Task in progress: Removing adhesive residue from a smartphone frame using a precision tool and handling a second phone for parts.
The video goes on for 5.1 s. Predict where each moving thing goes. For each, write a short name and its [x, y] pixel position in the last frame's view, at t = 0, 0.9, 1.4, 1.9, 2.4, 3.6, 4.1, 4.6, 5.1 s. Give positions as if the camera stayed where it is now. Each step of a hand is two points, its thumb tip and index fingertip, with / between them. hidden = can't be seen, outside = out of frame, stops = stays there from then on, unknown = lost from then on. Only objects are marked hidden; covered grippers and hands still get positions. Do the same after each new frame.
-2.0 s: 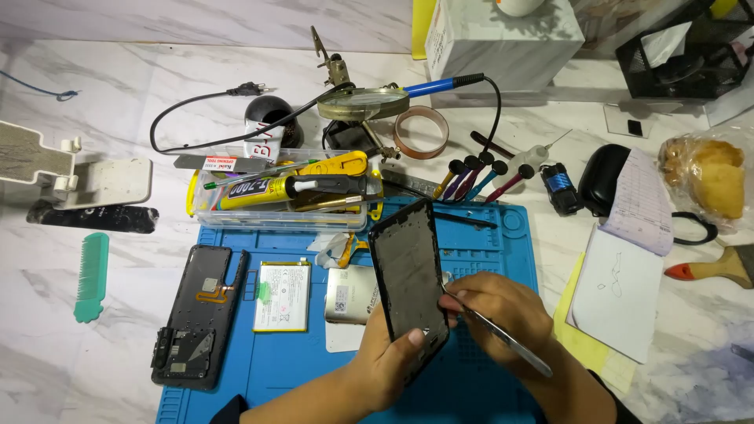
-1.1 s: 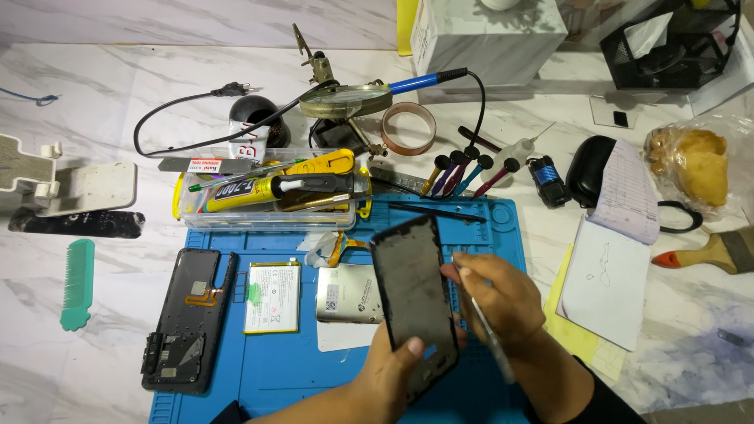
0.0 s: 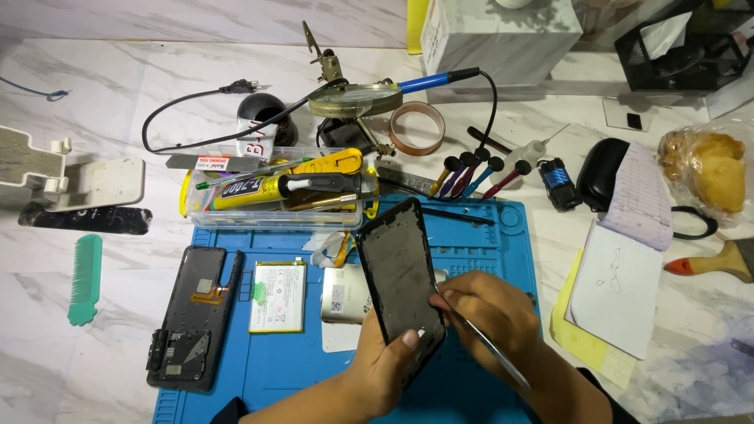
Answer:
black smartphone frame: [401, 286] [405, 282] [405, 283] [421, 303] [410, 289] [439, 316] [410, 288] [410, 293] [417, 298]
curved metal tweezers: [481, 336] [516, 322] [504, 327] [537, 294] [519, 320] [575, 286] [517, 326] [493, 333] [544, 313]
left hand: [414, 326]/[445, 296] [412, 321]/[453, 299] [413, 326]/[450, 303] [419, 333]/[456, 316] [415, 327]/[442, 294] [440, 347]/[472, 335] [413, 324]/[449, 296] [422, 332]/[450, 304] [424, 331]/[451, 303]
right hand: [436, 305]/[447, 302] [451, 309]/[465, 303] [441, 308]/[453, 296] [505, 232]/[517, 242] [455, 307]/[458, 308] [523, 237]/[525, 251] [455, 305]/[461, 305] [448, 299]/[452, 296] [473, 286]/[487, 280]

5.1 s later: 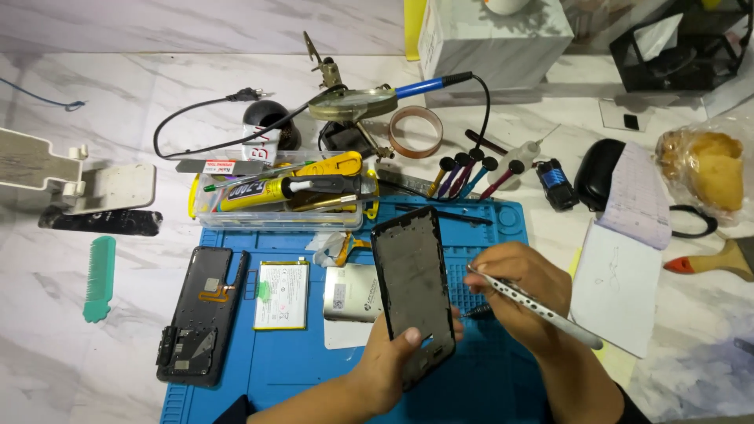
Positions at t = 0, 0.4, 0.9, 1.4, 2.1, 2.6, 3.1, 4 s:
black smartphone frame: [413, 294] [394, 278] [408, 279] [433, 305] [410, 286] [414, 288] [410, 283] [413, 282]
curved metal tweezers: [533, 305] [518, 307] [500, 320] [531, 290] [508, 322] [495, 341] [567, 289] [484, 333]
left hand: [418, 324]/[447, 300] [425, 320]/[448, 288] [431, 331]/[450, 307] [443, 352]/[467, 328] [425, 330]/[449, 301] [423, 329]/[450, 309] [417, 323]/[440, 292] [425, 327]/[447, 297]
right hand: [465, 281]/[479, 274] [461, 293]/[457, 283] [447, 296]/[451, 285] [490, 246]/[494, 249] [451, 303]/[453, 294] [447, 301]/[451, 294] [522, 235]/[530, 246] [444, 294]/[445, 285]

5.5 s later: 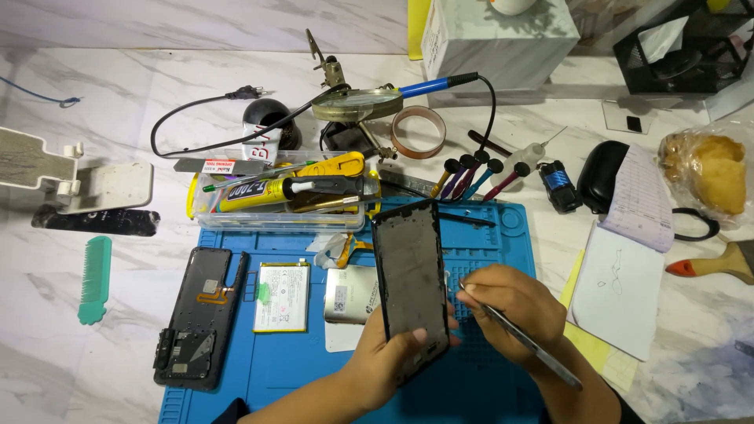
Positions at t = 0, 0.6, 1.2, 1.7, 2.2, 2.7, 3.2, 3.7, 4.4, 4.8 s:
black smartphone frame: [411, 286] [416, 289] [413, 290] [409, 283] [413, 284] [437, 305] [406, 285] [416, 291] [410, 289] [419, 293]
curved metal tweezers: [520, 336] [503, 331] [553, 333] [511, 320] [501, 330] [524, 329] [494, 334] [487, 342] [505, 328] [497, 339]
left hand: [425, 325]/[447, 304] [429, 334]/[449, 305] [423, 327]/[444, 301] [424, 318]/[446, 291] [428, 331]/[452, 307] [447, 346]/[462, 325] [423, 328]/[446, 313] [432, 333]/[450, 306] [427, 327]/[448, 301] [432, 336]/[450, 308]
right hand: [458, 299]/[470, 293] [446, 306]/[452, 298] [501, 275]/[505, 280] [454, 306]/[451, 304] [443, 314]/[449, 297] [473, 276]/[482, 274] [444, 311]/[445, 300] [443, 301]/[449, 295] [452, 310]/[452, 300] [446, 305]/[453, 299]

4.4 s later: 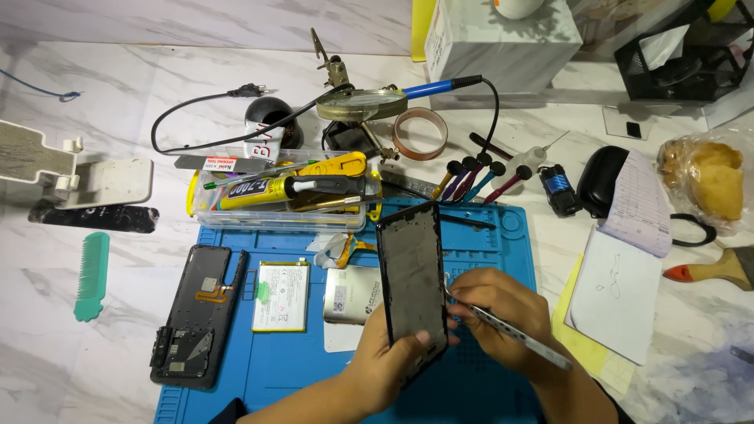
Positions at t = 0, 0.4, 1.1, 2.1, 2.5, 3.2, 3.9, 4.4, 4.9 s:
black smartphone frame: [412, 289] [421, 293] [431, 298] [464, 336] [447, 316] [449, 316] stops
curved metal tweezers: [508, 330] [500, 340] [521, 329] [563, 300] [551, 334] [543, 332] [550, 328] [554, 335] [543, 333]
left hand: [429, 327]/[451, 302] [435, 336]/[452, 309] [438, 339]/[455, 312] [464, 371]/[486, 350] [450, 354]/[473, 336] [454, 359]/[476, 339] [453, 352]/[475, 334] [453, 356]/[476, 338] [460, 365]/[479, 345]
right hand: [455, 310]/[455, 300] [448, 305]/[456, 300] [460, 295]/[471, 289] [513, 253]/[516, 250] [485, 293]/[493, 287] [481, 289]/[491, 284] [507, 267]/[518, 268] [487, 292]/[497, 287] [480, 289]/[492, 283]

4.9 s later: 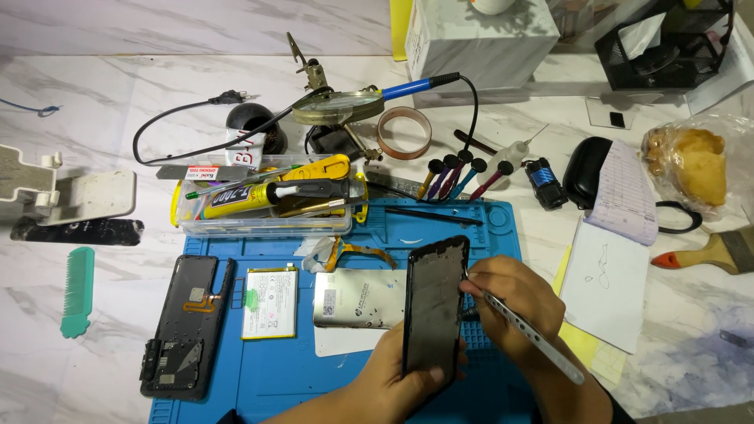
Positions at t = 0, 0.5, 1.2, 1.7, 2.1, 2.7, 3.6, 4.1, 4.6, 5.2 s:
black smartphone frame: [435, 319] [438, 324] [423, 316] [407, 299] [414, 299] [412, 293] [401, 297] [396, 301] [399, 305] [401, 306]
curved metal tweezers: [523, 327] [514, 330] [554, 320] [526, 340] [501, 346] [497, 336] [521, 328] [515, 350] [505, 345] [510, 352]
left hand: [443, 363]/[463, 342] [446, 361]/[469, 345] [427, 351]/[463, 328] [418, 346]/[446, 313] [430, 351]/[444, 321] [425, 342]/[441, 321] [408, 335]/[439, 287] [413, 347]/[447, 318] [422, 354]/[440, 306] [421, 359]/[433, 298]
right hand: [461, 287]/[473, 281] [465, 273]/[478, 273] [510, 287]/[507, 275] [457, 320]/[474, 307] [449, 317]/[466, 301] [446, 303]/[461, 302] [457, 316]/[463, 306] [455, 326]/[463, 313] [445, 321]/[457, 311] [448, 318]/[471, 310]

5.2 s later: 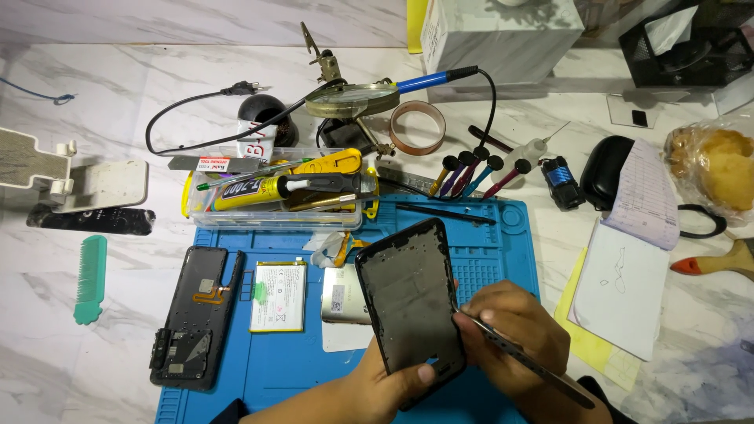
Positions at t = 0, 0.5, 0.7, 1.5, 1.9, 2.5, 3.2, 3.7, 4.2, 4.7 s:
curved metal tweezers: [523, 358] [527, 368] [529, 377] [517, 370] [518, 365] [515, 366] [510, 367] [516, 382] [517, 362] [512, 349]
left hand: [431, 361]/[444, 299] [424, 359]/[454, 302] [424, 355]/[452, 299] [416, 340]/[440, 290] [426, 356]/[448, 298] [423, 355]/[445, 296] [435, 361]/[454, 302] [433, 367]/[450, 305] [408, 331]/[439, 293] [422, 366]/[462, 336]
right hand: [460, 319]/[484, 313] [464, 329]/[486, 340] [463, 331]/[483, 342] [459, 328]/[476, 332] [456, 325]/[475, 332] [456, 322]/[474, 329] [453, 319]/[467, 322] [460, 330]/[470, 325] [454, 318]/[473, 321] [465, 324]/[465, 315]

